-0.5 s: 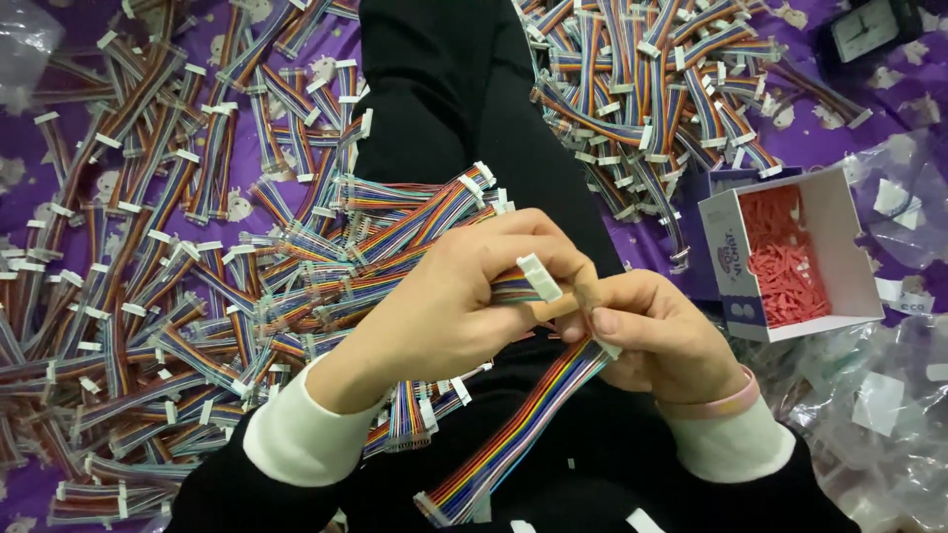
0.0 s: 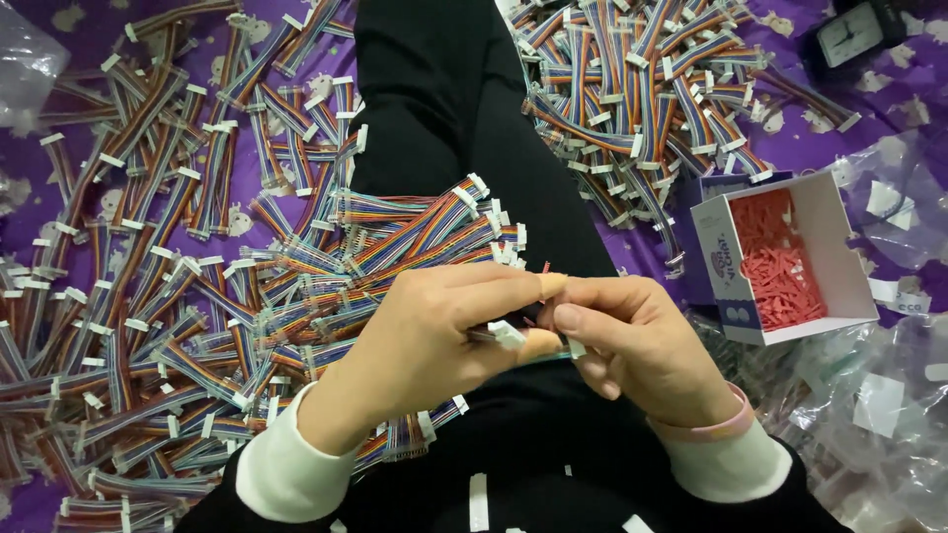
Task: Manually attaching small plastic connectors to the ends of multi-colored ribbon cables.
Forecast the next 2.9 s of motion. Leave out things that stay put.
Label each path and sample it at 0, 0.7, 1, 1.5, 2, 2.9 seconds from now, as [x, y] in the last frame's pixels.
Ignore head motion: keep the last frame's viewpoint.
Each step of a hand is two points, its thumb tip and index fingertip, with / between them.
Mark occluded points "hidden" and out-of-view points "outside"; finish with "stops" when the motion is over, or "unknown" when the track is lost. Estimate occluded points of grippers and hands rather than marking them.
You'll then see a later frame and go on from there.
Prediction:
rainbow ribbon cable with white connector: [560, 346] [532, 325] [531, 335] [533, 336] [528, 334] [521, 333]
small bunch of rainbow ribbon cables with white connectors: [495, 333] [496, 346] [491, 358] [486, 343] [481, 345] [474, 339]
left hand: [546, 348]/[564, 290] [510, 331]/[543, 286] [522, 343]/[547, 305] [532, 365]/[547, 304] [526, 364]/[541, 302] [511, 368]/[532, 301]
right hand: [565, 314]/[544, 316] [550, 324]/[529, 332] [548, 339]/[534, 348] [547, 342]/[535, 359] [542, 335]/[523, 355] [532, 338]/[517, 364]

